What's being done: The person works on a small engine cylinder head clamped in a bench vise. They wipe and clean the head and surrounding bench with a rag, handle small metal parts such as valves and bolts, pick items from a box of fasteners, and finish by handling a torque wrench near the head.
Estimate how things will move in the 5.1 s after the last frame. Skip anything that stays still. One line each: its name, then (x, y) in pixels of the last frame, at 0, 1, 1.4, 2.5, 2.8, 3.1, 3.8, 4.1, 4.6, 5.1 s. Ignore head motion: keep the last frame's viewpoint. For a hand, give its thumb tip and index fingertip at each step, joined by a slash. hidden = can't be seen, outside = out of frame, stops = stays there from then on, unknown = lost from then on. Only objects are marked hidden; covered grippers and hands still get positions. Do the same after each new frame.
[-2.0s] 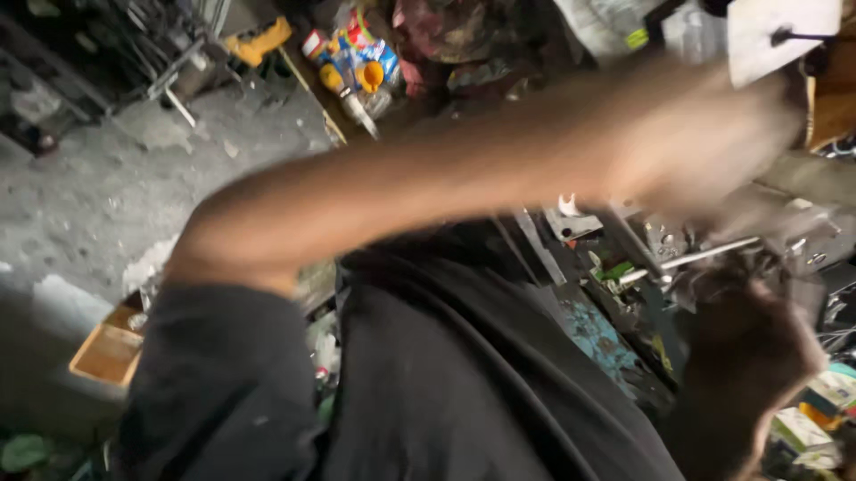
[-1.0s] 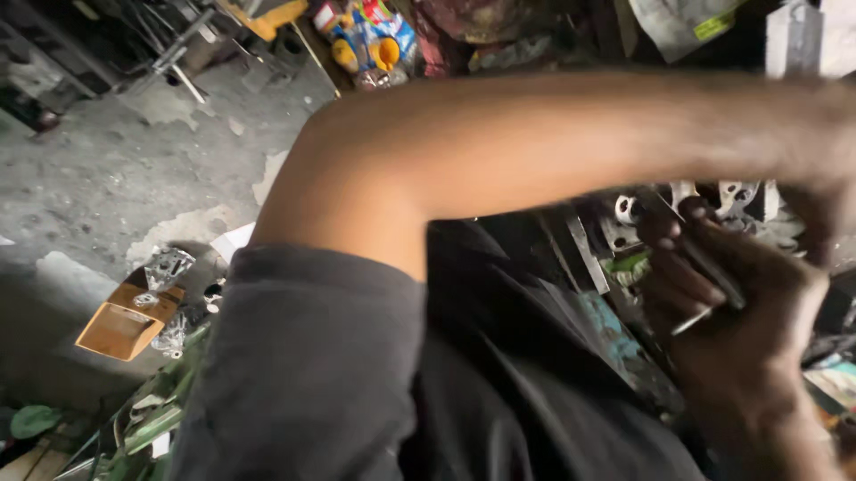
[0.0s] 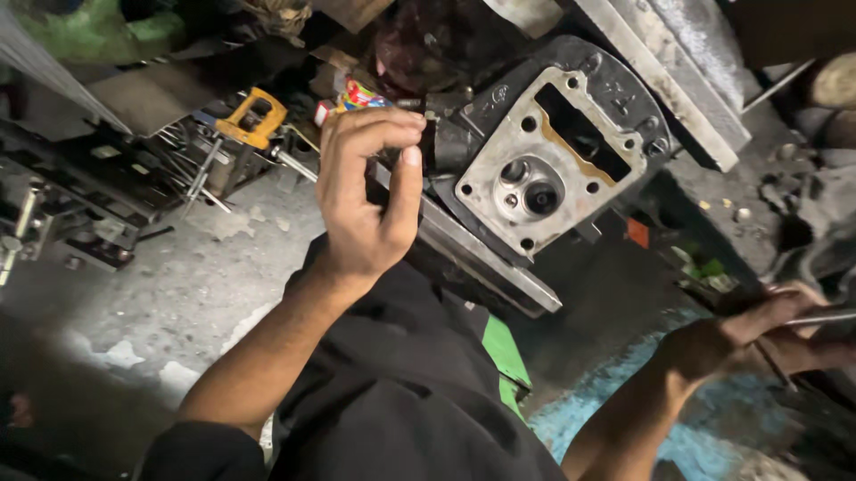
steel T-handle tool: (813, 321) hidden hidden hidden outside stops
small engine valve: hidden hidden hidden hidden hidden hidden (572, 133) (520, 166) (526, 178) (512, 165)
left hand: (415, 149)/(410, 135) (341, 190)/(341, 168) (369, 170)/(342, 154) (363, 109)/(361, 86) (355, 56)/(374, 71) (400, 84)/(408, 87) (430, 101)/(450, 89) (423, 98)/(447, 100) (429, 81)/(452, 76) (437, 89)/(458, 82)

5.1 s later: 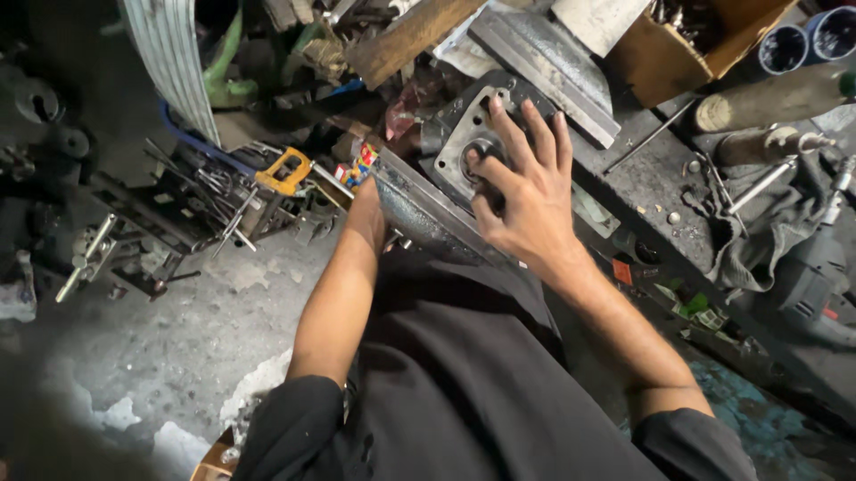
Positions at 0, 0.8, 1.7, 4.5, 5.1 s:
left hand: (428, 129)/(444, 128) (425, 134)/(444, 134) (423, 134)/(443, 135) (396, 153)/(393, 148) (394, 167)/(404, 164)
right hand: (482, 197)/(473, 166) (474, 186)/(474, 159) (480, 191)/(474, 161) (631, 36)/(645, 15) (650, 165)/(680, 153)

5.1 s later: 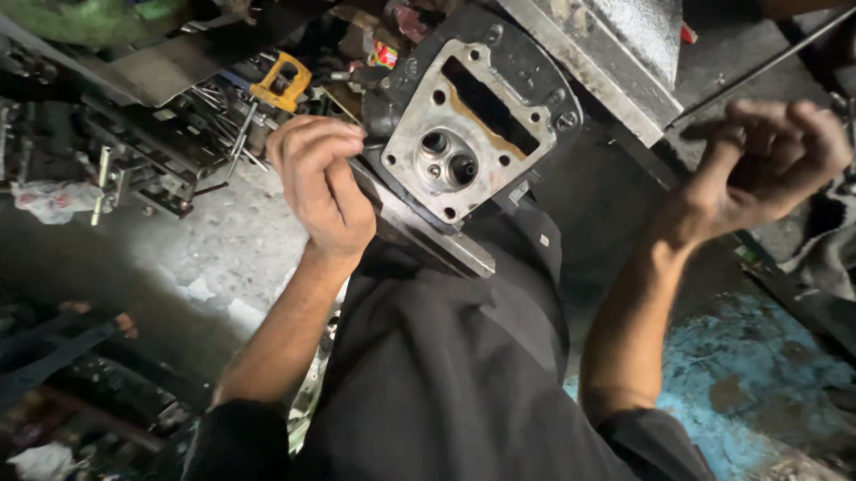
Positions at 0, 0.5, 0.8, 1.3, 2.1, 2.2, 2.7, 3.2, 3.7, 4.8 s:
left hand: (335, 145)/(347, 142) (331, 135)/(314, 122) (337, 129)/(306, 109) (371, 137)/(343, 124) (375, 176)/(352, 154) (376, 176)/(353, 156) (367, 164)/(354, 150) (418, 151)/(357, 81) (291, 94)/(296, 62) (522, 362)/(523, 353)
right hand: (740, 123)/(798, 113) (689, 148)/(737, 144) (695, 125)/(745, 120) (785, 98)/(783, 80) (829, 111)/(848, 83) (826, 109)/(844, 84) (785, 67)/(810, 58) (713, 39)/(734, 39) (794, 143)/(823, 139) outside

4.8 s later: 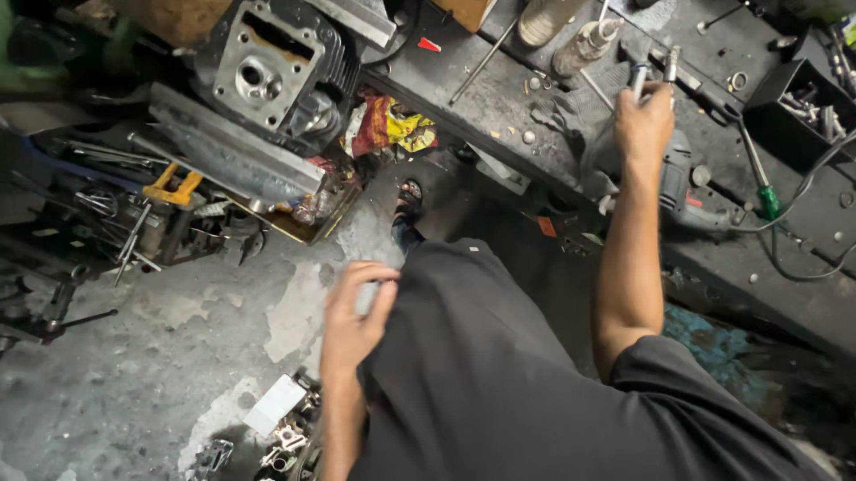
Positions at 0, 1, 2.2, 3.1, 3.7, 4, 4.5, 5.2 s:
steel T-handle tool: (638, 83) (472, 292) (550, 331) (388, 326) (330, 298) (314, 258) (354, 193) (297, 194)
small blue cutter ring: hidden (492, 270) (552, 303) (422, 304) (374, 285) (359, 245) (401, 189) (362, 191)
gray rag: (598, 140) (561, 174) (590, 148) stops
left hand: (389, 284)/(387, 272) (472, 296)/(477, 273) (513, 333)/(518, 330) (347, 306)/(362, 305) (297, 273)/(311, 276) (271, 234)/(289, 240) (312, 171)/(326, 187) (259, 166)/(268, 194)
right hand: (623, 87)/(645, 82) (553, 234)/(529, 205) (588, 216)/(579, 194) (428, 319)/(446, 306) (375, 299)/(391, 296) (363, 258)/(379, 260) (406, 219)/(392, 185) (375, 203)/(353, 190)

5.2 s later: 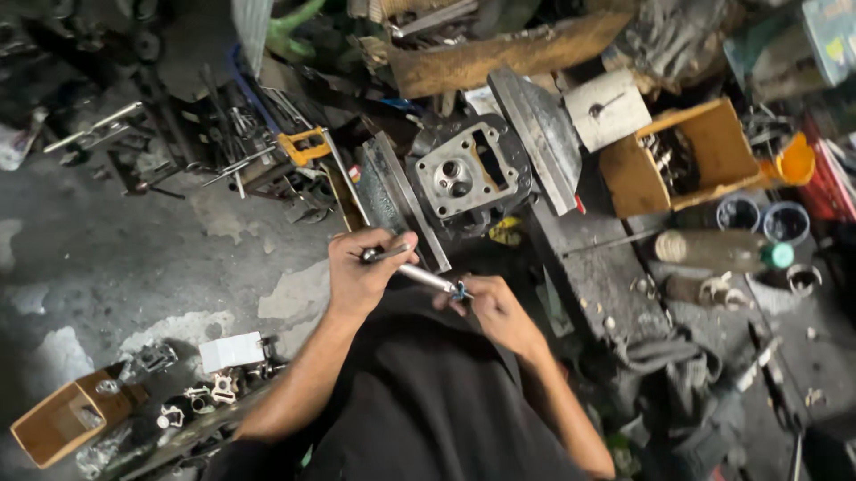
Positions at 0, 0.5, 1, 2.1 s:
steel T-handle tool: (421, 275) (407, 271) (270, 154) (398, 258)
small blue cutter ring: (460, 289) (462, 303) (613, 287) (491, 253)
left hand: (412, 241)/(402, 261) (399, 231)/(398, 249) (259, 196)/(288, 157) (408, 270)/(419, 240)
right hand: (463, 305)/(454, 284) (428, 316)/(461, 276) (630, 277)/(614, 276) (503, 255)/(500, 245)

